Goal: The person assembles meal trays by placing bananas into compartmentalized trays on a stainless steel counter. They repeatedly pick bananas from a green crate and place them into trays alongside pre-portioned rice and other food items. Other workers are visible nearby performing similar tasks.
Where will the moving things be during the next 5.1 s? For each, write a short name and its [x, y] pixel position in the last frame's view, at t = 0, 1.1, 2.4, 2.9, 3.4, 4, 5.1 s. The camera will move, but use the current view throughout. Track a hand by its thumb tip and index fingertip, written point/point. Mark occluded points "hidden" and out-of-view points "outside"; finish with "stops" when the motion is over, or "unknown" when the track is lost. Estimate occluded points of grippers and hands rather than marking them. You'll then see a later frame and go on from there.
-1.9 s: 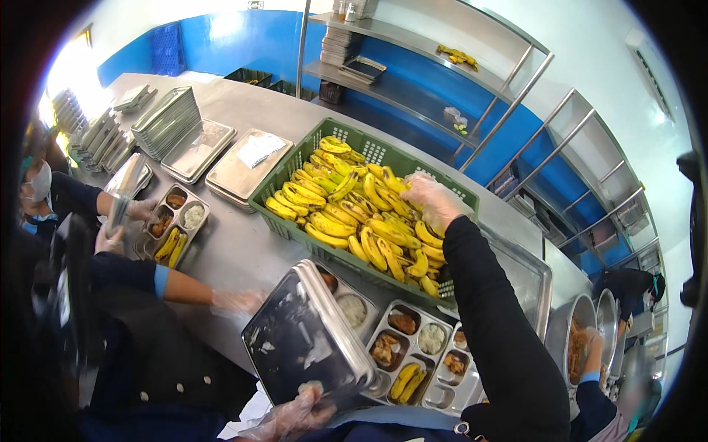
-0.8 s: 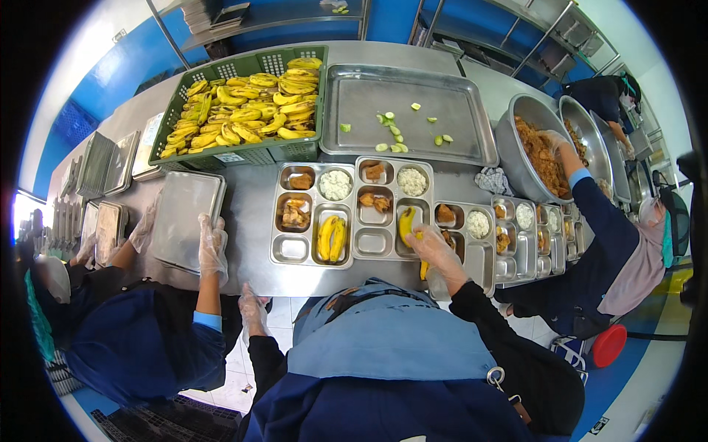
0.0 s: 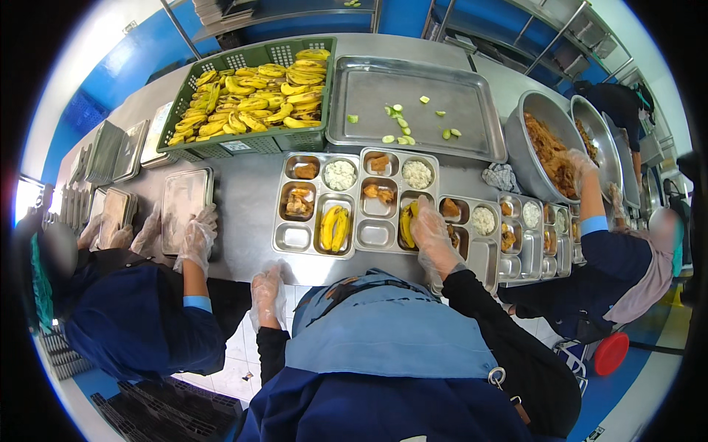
pair of yellow bananas: [410, 224] [412, 224] [262, 230] [141, 230] stops
pair of yellow bananas: hidden hidden hidden hidden [236, 49] [247, 69] [262, 87]
steel compartment meal tray: [317, 203] [317, 203] [186, 213] [113, 216] stops
steel compartment meal tray: [397, 200] [397, 200] [245, 204] [136, 215] stops
left hand: [274, 273]/[275, 278] [281, 256]/[281, 262] [224, 234]/[220, 227] [237, 229]/[235, 214] [185, 229]/[201, 217] [232, 262]/[233, 262] [199, 178]/[201, 179]
right hand: [418, 216]/[423, 204] [419, 215]/[425, 219] [242, 215]/[246, 205] [248, 72]/[250, 69] [233, 47]/[236, 43] [251, 69]/[251, 64] [255, 65]/[254, 84]

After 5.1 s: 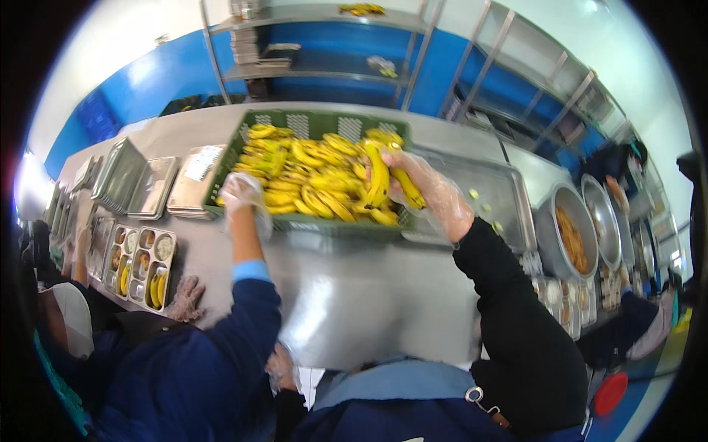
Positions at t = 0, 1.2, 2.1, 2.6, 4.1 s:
pair of yellow bananas: [389, 179] [545, 339] [549, 343] [455, 338] [353, 314]
steel compartment meal tray: [511, 318] [511, 318] [499, 326] [401, 316] [198, 259]
steel compartment meal tray: hidden [596, 303] [596, 303] [596, 303] [579, 304]
left hand: [254, 251]/[255, 252] [467, 350]/[464, 346] [461, 343]/[459, 339] [359, 348]/[355, 345] [465, 356]/[463, 348]
right hand: [389, 153]/[374, 171] [520, 330]/[526, 322] [515, 329]/[518, 323] [427, 315]/[430, 301] [572, 311]/[574, 313]

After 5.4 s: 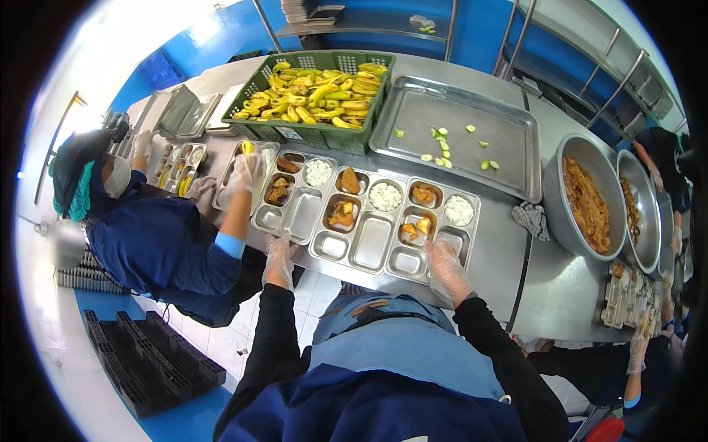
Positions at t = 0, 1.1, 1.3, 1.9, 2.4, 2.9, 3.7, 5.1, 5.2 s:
yellow banana: hidden hidden hidden [340, 90] [295, 196] [290, 199] stops
yellow banana: hidden hidden hidden hidden hidden [341, 98] [308, 89] [379, 229] [383, 230]
steel compartment meal tray: [293, 197] [242, 176] stops
steel compartment meal tray: [360, 219] [292, 190] stops
steel compartment meal tray: [435, 232] [362, 197] stops
left hand: [273, 224]/[277, 223] [286, 246]/[299, 253] [290, 251]/[301, 258] [299, 258]/[309, 267] [299, 254]/[309, 263] [312, 263]/[320, 271] [315, 267]/[322, 274] [349, 238]/[353, 238] [346, 240]/[350, 239]
right hand: [426, 242]/[433, 250] [362, 121]/[366, 122] [367, 108]/[368, 101] [367, 87]/[361, 104] [305, 216]/[314, 213] [356, 107]/[362, 94] [340, 94]/[331, 81] [387, 230]/[385, 220] [391, 231]/[387, 224]

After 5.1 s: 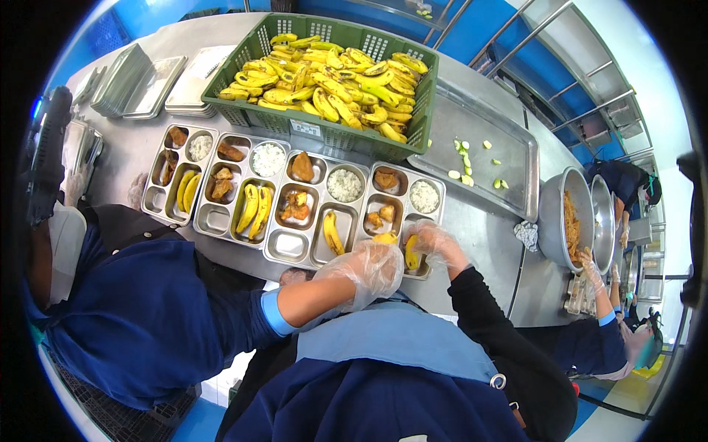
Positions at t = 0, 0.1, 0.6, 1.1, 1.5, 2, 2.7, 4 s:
yellow banana: [412, 252] [410, 250] [410, 235] [410, 235] [410, 235] [410, 235] hidden hidden
spotted yellow bananas: hidden hidden hidden [372, 82] [401, 83] [405, 212] [327, 129] hidden
left hand: [394, 269]/[392, 265] [390, 271]/[389, 266] [355, 255]/[355, 248] [413, 237]/[432, 246] [403, 243]/[415, 241] [305, 259]/[311, 268] [320, 155]/[326, 138] [520, 284]/[521, 281]
right hand: [414, 249]/[411, 239] [414, 249]/[408, 240] [416, 191]/[417, 187] [382, 84]/[377, 79] [414, 80]/[396, 82] [409, 221]/[405, 216] [392, 223]/[394, 216] [538, 313]/[534, 318]

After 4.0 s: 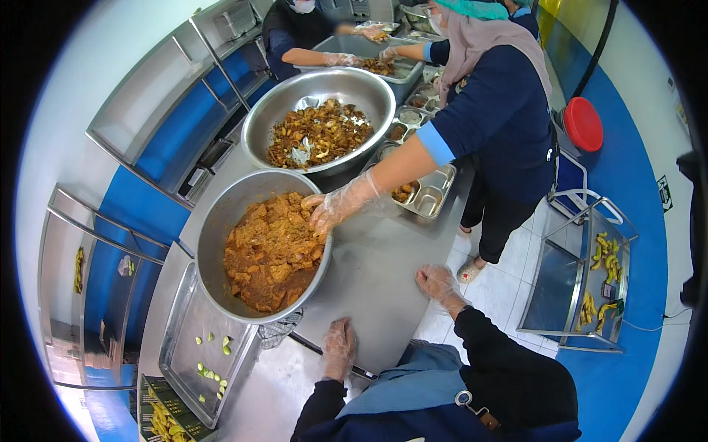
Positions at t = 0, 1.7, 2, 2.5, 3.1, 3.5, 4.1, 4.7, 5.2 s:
steel compartment meal tray: [420, 188] [420, 188] [420, 188] [396, 259] [325, 379] outside outside outside outside
steel compartment meal tray: hidden [420, 128] [419, 127] [433, 196] [357, 336] [279, 423] outside stops
steel compartment meal tray: hidden [433, 109] [433, 109] [433, 109] [433, 109] [433, 109] [433, 109] [433, 109] [399, 288]
steel compartment meal tray: hidden hidden hidden hidden hidden [387, 225] [387, 225] [413, 192] [390, 243]
left hand: [348, 328]/[347, 321] [346, 343]/[344, 335] [347, 343]/[343, 337] [366, 306]/[365, 302] [303, 407]/[305, 410] outside outside [278, 433]/[268, 427] [376, 350]/[366, 340]
right hand: [418, 271]/[425, 275] [332, 240]/[311, 238] [328, 236]/[313, 245] [432, 203]/[439, 194] [370, 344]/[376, 332] [294, 429]/[293, 423] [351, 308]/[351, 303] [428, 186]/[430, 178] [420, 245]/[416, 234]

